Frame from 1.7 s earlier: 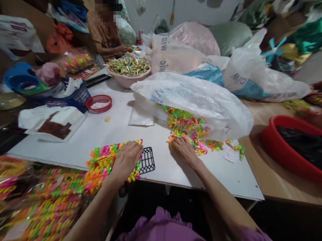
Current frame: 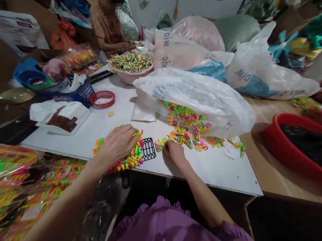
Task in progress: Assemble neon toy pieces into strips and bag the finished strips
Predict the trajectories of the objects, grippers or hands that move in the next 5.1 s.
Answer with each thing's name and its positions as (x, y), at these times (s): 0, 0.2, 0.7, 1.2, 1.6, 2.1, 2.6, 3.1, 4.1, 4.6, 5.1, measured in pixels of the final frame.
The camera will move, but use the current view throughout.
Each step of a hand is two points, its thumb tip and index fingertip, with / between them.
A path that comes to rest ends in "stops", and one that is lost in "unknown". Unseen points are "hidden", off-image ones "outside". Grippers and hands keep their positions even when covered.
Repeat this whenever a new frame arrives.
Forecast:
yellow-green toy bicycle: (162, 144) (155, 147) (148, 154) (147, 151) hidden hidden hidden hidden hidden hidden hidden
pink and yellow toy bicycle: hidden hidden hidden hidden (184, 135) (173, 132) (159, 133) (145, 135) hidden hidden hidden
green and yellow toy bicycle: hidden hidden hidden hidden hidden hidden hidden hidden hidden (156, 138) (152, 144)
left hand: (142, 137)/(140, 136) (141, 157)/(145, 153) (148, 161)/(147, 152) (144, 164)/(149, 159) (146, 163)/(150, 158) (143, 160)/(147, 157) (142, 139)/(146, 138) (148, 138)/(147, 137) (146, 142)/(146, 144) (142, 142)/(143, 143) (140, 146)/(143, 142)
right hand: (165, 147)/(165, 147) (154, 154)/(153, 151) (147, 160)/(145, 159) (147, 161)/(146, 159) (191, 139)/(192, 139) (176, 136)/(176, 134) unknown

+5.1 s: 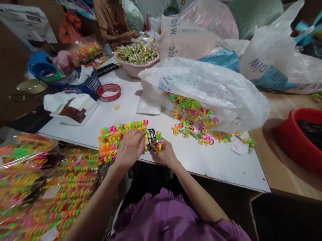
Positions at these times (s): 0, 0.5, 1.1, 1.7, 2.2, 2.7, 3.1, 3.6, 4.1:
green and yellow toy bicycle: (159, 136) (154, 142) (151, 137) hidden hidden hidden hidden hidden hidden
orange and yellow toy bicycle: (178, 129) (178, 129) (178, 129) (177, 120) (161, 129) (156, 131) (155, 127) hidden hidden
left hand: (147, 137)/(150, 133) (156, 149)/(155, 140) (154, 145)/(156, 144) (152, 149)/(155, 144) (153, 131)/(157, 129) (159, 133)/(158, 126) (159, 131)/(159, 130) (157, 129)/(156, 131) (155, 134)/(156, 136)

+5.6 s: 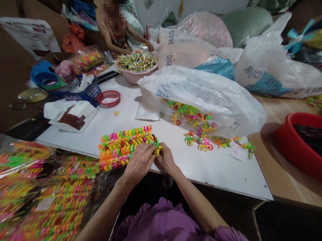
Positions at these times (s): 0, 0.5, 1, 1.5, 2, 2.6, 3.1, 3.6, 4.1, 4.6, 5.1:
black rack filled with neon toy pieces: (128, 147) (127, 145) (127, 148) (127, 148) (129, 147) (129, 149) (129, 149) (128, 147) (129, 148) (127, 149) (156, 149)
yellow and red toy bicycle: hidden hidden (177, 118) (164, 137) (155, 134) hidden hidden hidden hidden hidden hidden
green and orange toy bicycle: hidden hidden hidden (192, 137) (192, 137) (193, 135) (179, 142) (161, 150) (158, 149) hidden hidden
left hand: (155, 155)/(157, 148) (157, 152)/(160, 149) (151, 158)/(155, 154) (153, 137)/(156, 135) (158, 138)/(158, 136) (157, 137)/(156, 137) (154, 137)/(154, 132) (161, 160)/(161, 152) (158, 156)/(160, 152) (154, 138)/(159, 137) (185, 158)/(188, 157)
right hand: (157, 152)/(156, 151) (154, 153)/(154, 151) (183, 119)/(180, 119) (159, 142)/(159, 141) (157, 142)/(154, 139) (193, 137)/(190, 136) unknown

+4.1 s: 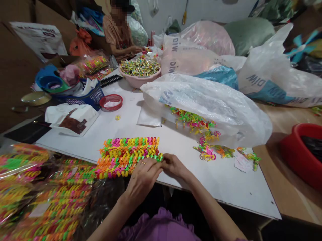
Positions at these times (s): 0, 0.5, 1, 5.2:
black rack filled with neon toy pieces: (129, 156) (126, 156) (158, 157) (169, 151)
clear plastic packaging bag: (149, 116) (149, 116) (149, 116) (115, 85)
left hand: (159, 165)/(161, 161) (155, 145)/(160, 144) (186, 168)/(189, 168) (96, 50)/(102, 54)
right hand: (160, 161)/(159, 161) (155, 150)/(153, 147) (179, 166)/(177, 162) (176, 136)/(174, 130)

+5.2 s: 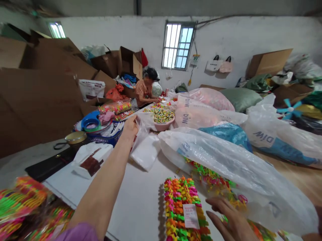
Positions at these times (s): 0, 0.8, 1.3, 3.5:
clear plastic packaging bag: (144, 137) (127, 216) outside (125, 170)
left hand: (139, 113)/(141, 115) (111, 208)/(113, 201) outside (106, 153)/(111, 154)
right hand: (205, 206)/(200, 194) (150, 214)/(141, 218) (152, 217)/(153, 211) (153, 161)/(148, 158)

